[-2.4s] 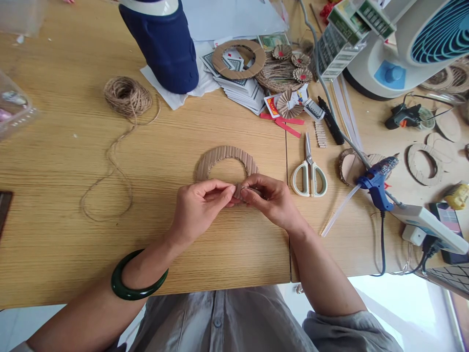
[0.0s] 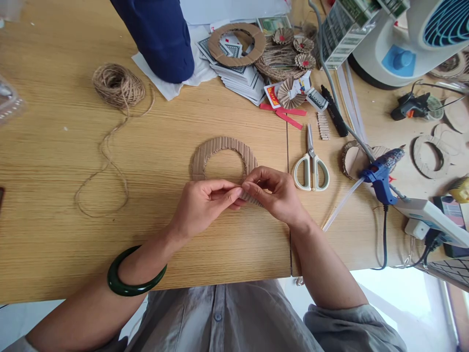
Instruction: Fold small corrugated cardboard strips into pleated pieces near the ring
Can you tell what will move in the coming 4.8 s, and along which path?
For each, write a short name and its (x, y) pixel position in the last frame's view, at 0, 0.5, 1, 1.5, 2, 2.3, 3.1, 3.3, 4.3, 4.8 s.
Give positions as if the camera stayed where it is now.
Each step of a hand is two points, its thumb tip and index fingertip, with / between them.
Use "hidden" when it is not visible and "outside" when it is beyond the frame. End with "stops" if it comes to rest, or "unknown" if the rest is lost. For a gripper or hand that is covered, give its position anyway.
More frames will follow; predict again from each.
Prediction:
narrow corrugated cardboard strip: (250, 197) (246, 187) (250, 186) (250, 186) (250, 194) (251, 196) (244, 186) (244, 186) (252, 186) (248, 194)
left hand: (244, 191)/(245, 193) (238, 183)/(236, 190) (238, 188)/(241, 192) (238, 190)/(241, 188) (239, 189)/(244, 190) (244, 194)/(244, 199) (238, 183)/(238, 188) (240, 182)/(238, 188) (242, 195)/(244, 190) (243, 193)/(244, 192)

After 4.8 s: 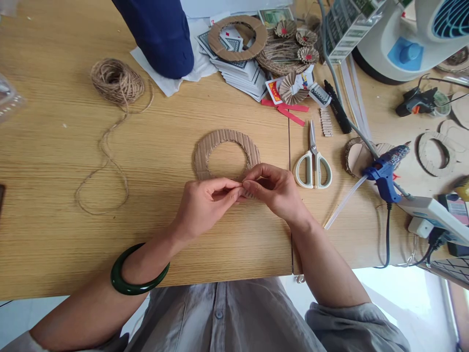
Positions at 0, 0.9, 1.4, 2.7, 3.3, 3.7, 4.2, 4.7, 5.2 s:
narrow corrugated cardboard strip: (250, 192) (245, 185) (247, 185) (249, 189) (265, 206) (251, 193) (248, 191) (256, 198) (250, 189)
left hand: (244, 190)/(245, 190) (239, 184)/(236, 189) (240, 184)/(241, 189) (237, 188)/(239, 192) (245, 189)/(244, 195) (242, 184)/(243, 190) (239, 183)/(236, 187) (237, 184)/(237, 187) (237, 189)/(240, 190)

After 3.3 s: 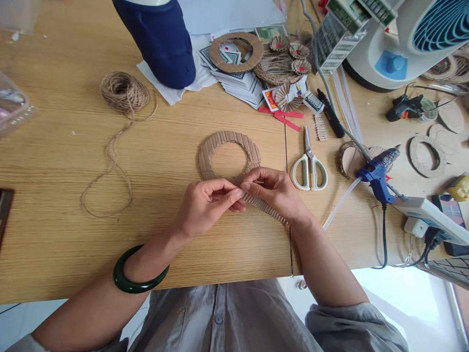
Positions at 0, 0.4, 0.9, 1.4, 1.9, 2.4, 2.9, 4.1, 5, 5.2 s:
narrow corrugated cardboard strip: (263, 206) (250, 194) (246, 192) (254, 199) (249, 191) (254, 200) (263, 209) (253, 200) (247, 198) (260, 207)
left hand: (244, 191)/(243, 197) (241, 186)/(243, 192) (239, 185)/(236, 189) (237, 186)/(237, 189) (236, 190)/(239, 191) (236, 189)/(237, 190) (239, 189)/(241, 195) (238, 190)/(237, 194) (237, 193)/(239, 198) (241, 193)/(242, 197)

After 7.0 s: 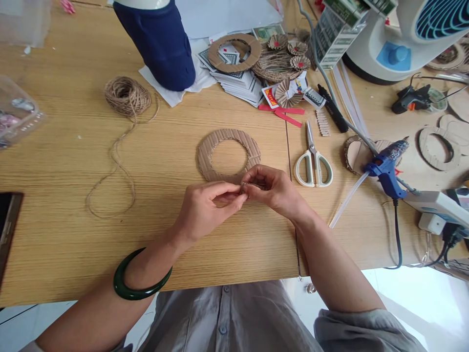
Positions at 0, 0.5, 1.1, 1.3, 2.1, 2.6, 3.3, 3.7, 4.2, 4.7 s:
narrow corrugated cardboard strip: (251, 187) (257, 204) (265, 207) (256, 196) (255, 168) (252, 170) (252, 179) (251, 180) (254, 181) (255, 182)
left hand: (243, 195)/(245, 193) (243, 198)/(244, 203) (245, 195)/(243, 199) (239, 187)/(235, 191) (232, 178)/(235, 181) (231, 175)/(232, 177) (238, 181)/(238, 185) (238, 182)/(239, 187) (239, 187)/(243, 187) (243, 186)/(242, 187)
right hand: (235, 190)/(244, 185) (238, 192)/(248, 194) (238, 192)/(247, 193) (245, 176)/(245, 178) (235, 181)/(237, 187) (243, 178)/(241, 185) (243, 178)/(242, 180) (241, 179)/(243, 181) (240, 178)/(247, 181) (241, 175)/(245, 178)

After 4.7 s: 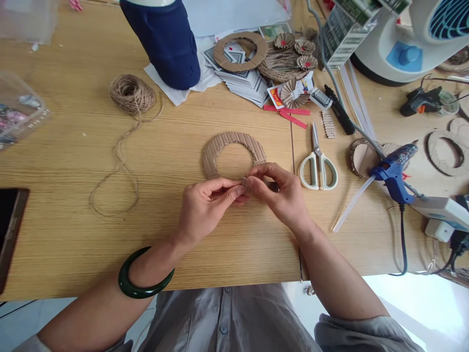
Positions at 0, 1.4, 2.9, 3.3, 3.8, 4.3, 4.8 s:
narrow corrugated cardboard strip: (259, 184) (258, 189) (257, 187) (254, 195) (260, 203) (252, 191) (255, 187)
left hand: (246, 187)/(245, 188) (245, 187)/(246, 193) (247, 191)/(249, 191) (249, 196)/(251, 200) (252, 198)/(254, 199) (246, 190)/(242, 194) (243, 190)/(246, 193)
right hand: (245, 176)/(249, 179) (244, 188)/(248, 185) (241, 184)/(252, 187) (243, 190)/(251, 193) (250, 191)/(257, 197) (241, 189)/(246, 190) (241, 189)/(250, 191)

